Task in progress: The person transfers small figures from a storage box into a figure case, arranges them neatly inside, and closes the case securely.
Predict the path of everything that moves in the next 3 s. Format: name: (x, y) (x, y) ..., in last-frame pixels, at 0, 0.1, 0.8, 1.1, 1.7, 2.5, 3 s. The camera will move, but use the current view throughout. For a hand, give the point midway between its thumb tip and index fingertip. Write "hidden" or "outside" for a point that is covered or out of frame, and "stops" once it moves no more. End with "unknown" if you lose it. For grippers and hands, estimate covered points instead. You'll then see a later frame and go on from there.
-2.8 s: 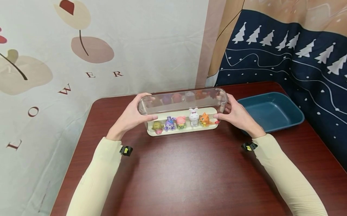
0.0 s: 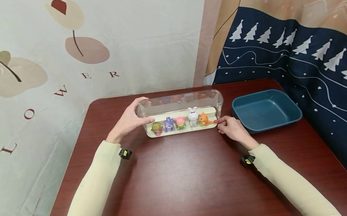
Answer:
right hand: (214, 125) (215, 125) (216, 123) (218, 117) (213, 94) (209, 95) (203, 97)

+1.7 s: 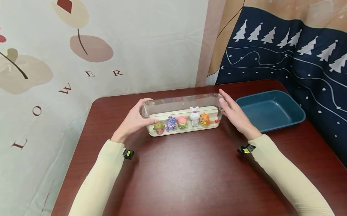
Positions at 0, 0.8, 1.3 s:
right hand: (215, 94) (211, 95) (206, 97)

